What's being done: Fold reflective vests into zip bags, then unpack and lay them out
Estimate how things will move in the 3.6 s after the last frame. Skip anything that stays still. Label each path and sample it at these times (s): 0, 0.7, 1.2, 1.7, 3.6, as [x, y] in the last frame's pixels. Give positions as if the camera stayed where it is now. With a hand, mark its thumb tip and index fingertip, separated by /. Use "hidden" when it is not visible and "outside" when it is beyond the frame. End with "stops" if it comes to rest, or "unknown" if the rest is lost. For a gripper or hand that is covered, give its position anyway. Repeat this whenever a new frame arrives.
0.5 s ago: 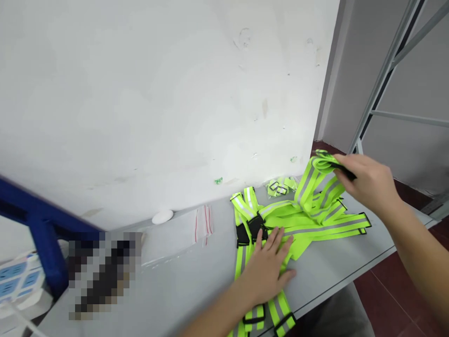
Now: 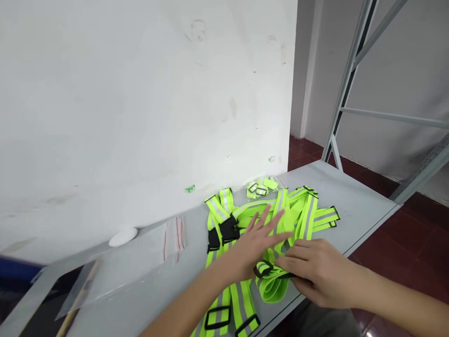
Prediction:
neon green reflective strap vest: [286, 245] [305, 235] [305, 245] [301, 236] [306, 215]
left hand: [264, 267]/[290, 234] [278, 250]/[291, 223] [277, 208]/[273, 204] [293, 171]/[291, 164] [311, 225]/[300, 202]
right hand: [294, 278]/[276, 270] [308, 233]/[300, 231] [309, 247]/[302, 243] [303, 256]/[294, 251] [305, 222]/[315, 212]

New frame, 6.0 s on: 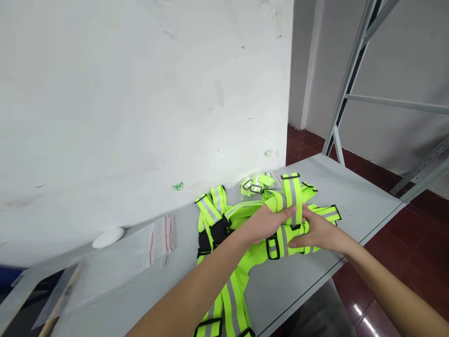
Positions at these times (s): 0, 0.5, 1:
neon green reflective strap vest: [289, 217] [289, 233] [289, 244]
right hand: [292, 242]/[289, 220] [291, 220]/[284, 219] [294, 201]/[283, 213]

